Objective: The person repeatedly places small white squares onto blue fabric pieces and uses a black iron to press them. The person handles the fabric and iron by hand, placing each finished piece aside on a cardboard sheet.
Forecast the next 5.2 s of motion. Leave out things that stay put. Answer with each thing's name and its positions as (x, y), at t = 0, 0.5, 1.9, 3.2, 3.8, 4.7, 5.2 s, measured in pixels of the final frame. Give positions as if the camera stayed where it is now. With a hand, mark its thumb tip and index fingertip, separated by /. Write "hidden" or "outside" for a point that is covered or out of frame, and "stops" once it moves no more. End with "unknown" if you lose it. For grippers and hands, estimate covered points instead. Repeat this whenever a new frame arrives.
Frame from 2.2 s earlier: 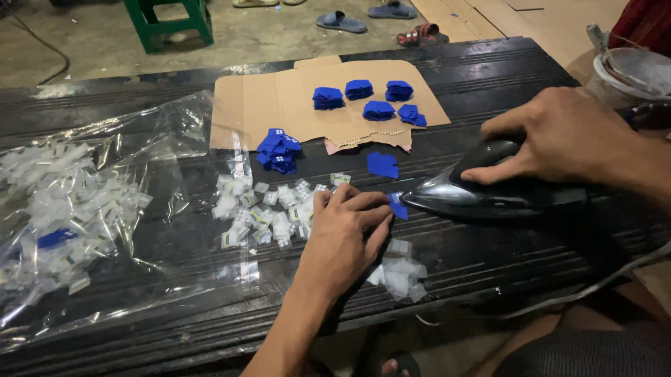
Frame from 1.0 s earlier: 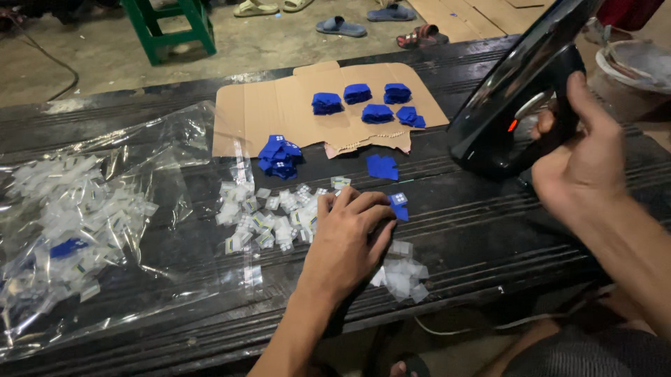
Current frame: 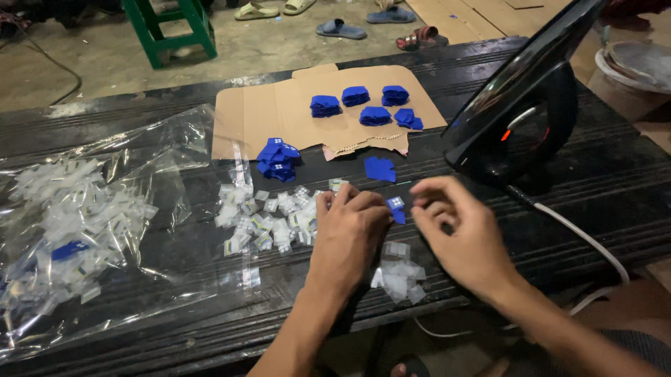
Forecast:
blue fabric piece: (396, 210) (390, 191) (392, 197) (396, 201) (397, 214) (395, 219) (394, 220)
small white transfer square: (395, 202) (391, 187) (392, 186) (399, 187) (424, 183) (399, 189) (397, 199)
left hand: (392, 219)/(393, 224) (385, 212)/(391, 209) (390, 194)/(392, 188) (387, 195)/(390, 190) (383, 202)/(386, 195) (399, 190)/(398, 195) (386, 200)/(391, 200)
right hand: (416, 212)/(415, 188) (397, 194)/(393, 179) (394, 195)/(396, 184) (409, 189)/(406, 182) (434, 183)/(431, 182) (401, 201)/(404, 181) (400, 205)/(393, 183)

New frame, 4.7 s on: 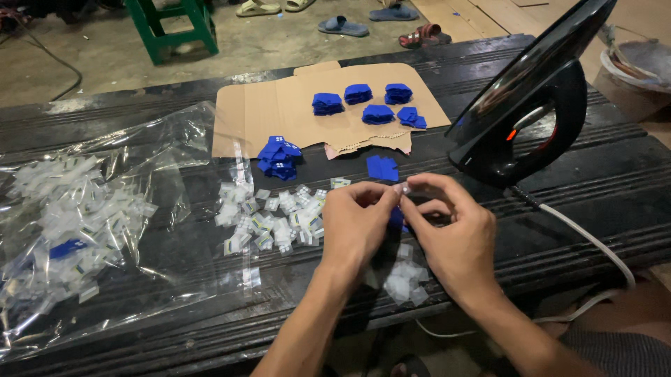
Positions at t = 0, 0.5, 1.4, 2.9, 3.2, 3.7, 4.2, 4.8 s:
small white transfer square: (403, 188) (400, 199) (401, 206) stops
left hand: (402, 190)/(401, 194) (388, 199)/(394, 199) (390, 229)/(396, 226) stops
right hand: (404, 201)/(408, 180) (403, 205)/(396, 183) (409, 214)/(401, 196) (408, 212)/(403, 196) (407, 212)/(403, 197) (405, 212)/(399, 201) (413, 210)/(410, 189) (409, 211)/(403, 196)

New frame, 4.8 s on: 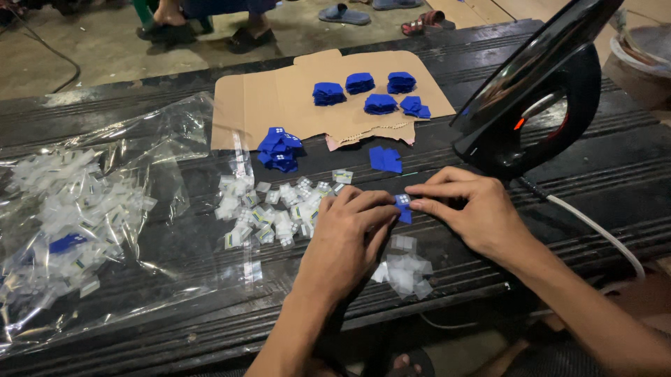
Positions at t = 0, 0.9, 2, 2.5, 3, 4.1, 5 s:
black clothes iron: (536, 91) (536, 91) (533, 134) (515, 178) (508, 181) (502, 180) (538, 125)
right hand: (412, 204)/(406, 188) (564, 89)/(625, 98) (496, 92)/(533, 92) (477, 171)/(502, 138) (469, 176)/(498, 149) (469, 175)/(497, 146) (512, 80)/(540, 90)

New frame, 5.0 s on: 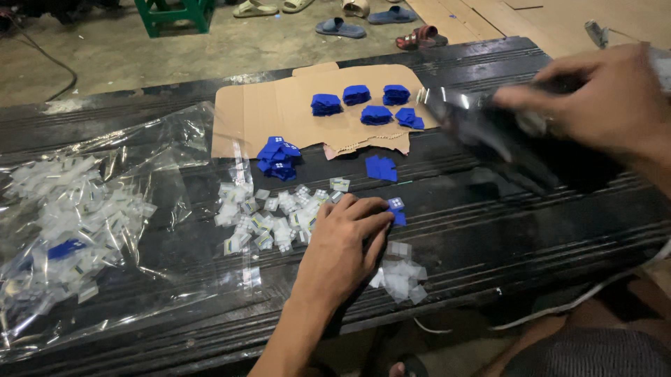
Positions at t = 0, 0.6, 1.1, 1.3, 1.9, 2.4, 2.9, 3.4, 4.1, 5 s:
black clothes iron: (524, 136) (515, 99) stops
blue fabric piece: (396, 212) (397, 212) (394, 213) (392, 210) (399, 194) (391, 201) (390, 194) (393, 198) (283, 141) (276, 147)
small white transfer square: (395, 203) (395, 203) (393, 205) (392, 202) (401, 184) (391, 189) (390, 188) (399, 187) (389, 218) hidden
left hand: (389, 227)/(393, 220) (391, 226)/(395, 218) (393, 216)/(383, 205) (390, 217)/(382, 207) (393, 202)/(386, 187) (386, 196)/(374, 178) (386, 196)/(372, 178) (385, 199)/(373, 181) (276, 130)/(283, 121) (374, 212)/(383, 200)
right hand: (499, 94)/(526, 104) (565, 81)/(559, 99) (515, 160)/(539, 155) (423, 198)/(424, 176) (405, 192)/(411, 165) (395, 195)/(396, 188) (390, 200)/(392, 186) (401, 188)/(397, 182) (392, 213)/(390, 210) (397, 206)/(389, 198)

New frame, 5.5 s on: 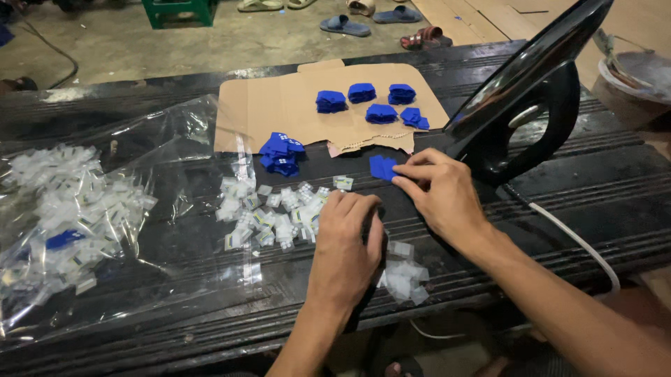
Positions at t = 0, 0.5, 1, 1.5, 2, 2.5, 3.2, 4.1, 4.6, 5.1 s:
blue fabric piece: (389, 169) (385, 165) (386, 165) (386, 165) (386, 167) (388, 171) (402, 204) stops
left hand: (374, 213)/(383, 203) (372, 212)/(383, 206) (372, 213)/(380, 205) (374, 214)/(381, 210) (372, 215)/(381, 209) (371, 213)/(380, 206) (356, 204)/(365, 192) (325, 195)/(313, 157) (308, 186)/(313, 148) (326, 180)/(303, 151)
right hand: (400, 176)/(394, 167) (396, 170)/(391, 164) (389, 176)/(387, 168) (391, 180)/(391, 172) (390, 183)/(401, 185) (397, 174)/(398, 170) (415, 221)/(404, 220) (434, 217)/(421, 193) stops

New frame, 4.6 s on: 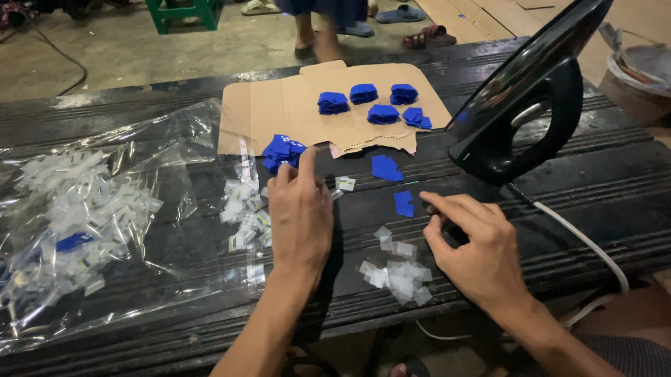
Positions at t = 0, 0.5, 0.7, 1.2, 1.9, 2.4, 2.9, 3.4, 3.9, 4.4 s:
small white transfer square: hidden (331, 185) (343, 174) (395, 196) (405, 200) (406, 207) (410, 197) (409, 197) (416, 188) (405, 195)
left hand: (311, 187)/(315, 149) (328, 181)/(306, 153) (344, 173)/(317, 158) (395, 199)/(380, 172) (398, 201)/(377, 175) (403, 207)/(383, 169) (406, 204)/(384, 170) (404, 200)/(384, 162) (396, 218)/(407, 207) (394, 222)/(404, 214)
right hand: (438, 218)/(420, 197) (437, 218)/(422, 198) (433, 211)/(422, 195) (400, 221)/(401, 198) (406, 211)/(407, 195) (407, 214)/(404, 200) (409, 214)/(413, 199) (412, 206)/(409, 202) (423, 196)/(419, 185) (410, 202)/(409, 188)

